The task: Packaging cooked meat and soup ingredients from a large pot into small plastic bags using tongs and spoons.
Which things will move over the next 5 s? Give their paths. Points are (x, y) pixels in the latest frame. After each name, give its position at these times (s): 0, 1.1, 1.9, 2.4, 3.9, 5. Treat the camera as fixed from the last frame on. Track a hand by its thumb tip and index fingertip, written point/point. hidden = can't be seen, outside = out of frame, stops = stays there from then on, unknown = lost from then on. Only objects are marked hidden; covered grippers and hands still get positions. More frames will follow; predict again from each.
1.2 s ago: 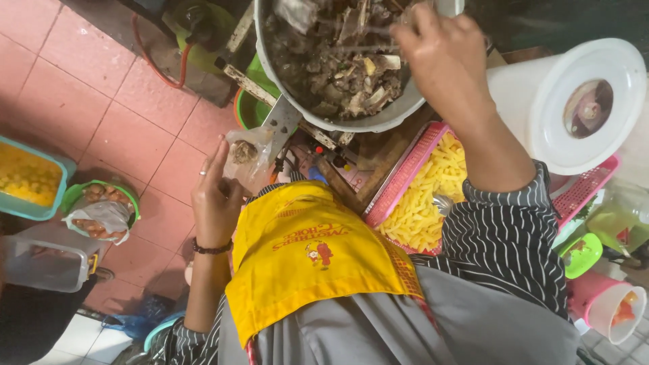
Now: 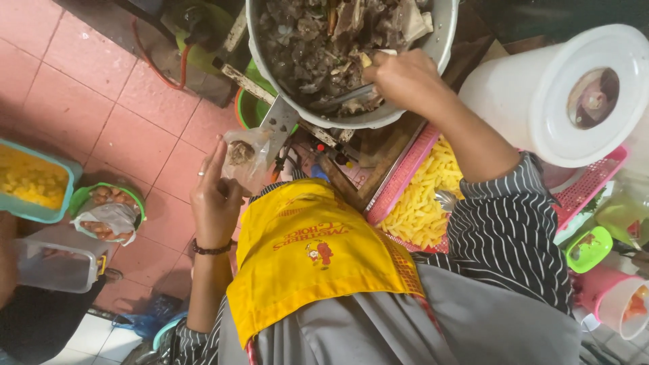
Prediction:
metal tongs: (347, 97) (373, 46) (406, 46) (360, 109) hidden hidden
small clear plastic bag with meat: (247, 157) (244, 157) (243, 160) (245, 164) (268, 274) (412, 323)
brown chunk of cooked meat: hidden hidden (349, 47) (295, 106) hidden hidden
left hand: (234, 187)/(223, 141) (232, 189)/(219, 143) (232, 187)/(219, 144) (229, 193)/(219, 151) (251, 293)/(252, 267) (395, 318)/(418, 303)
right hand: (380, 87)/(373, 78) (407, 61)/(404, 42) (446, 61)/(448, 46) (390, 120)/(389, 105) (294, 251)/(304, 240) (385, 327)/(384, 314)

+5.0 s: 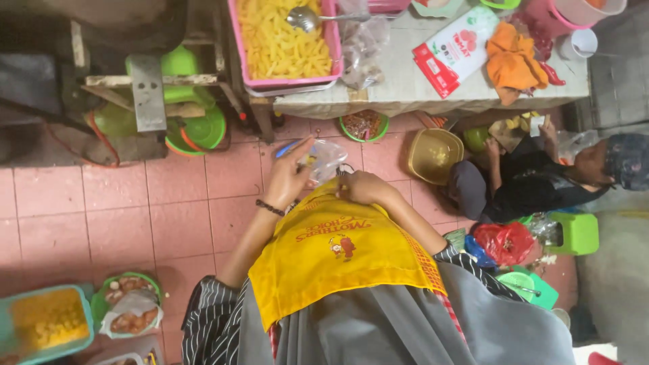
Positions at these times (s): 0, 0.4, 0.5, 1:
small clear plastic bag with meat: (324, 160) (393, 100) (389, 77) (429, 22)
left hand: (304, 168)/(309, 137) (384, 100)/(384, 78) (382, 77)/(377, 55) (437, 32)/(436, 7)
right hand: (337, 194)/(334, 186) (375, 187)/(373, 181) (387, 178)/(384, 172) (437, 111)/(433, 106)

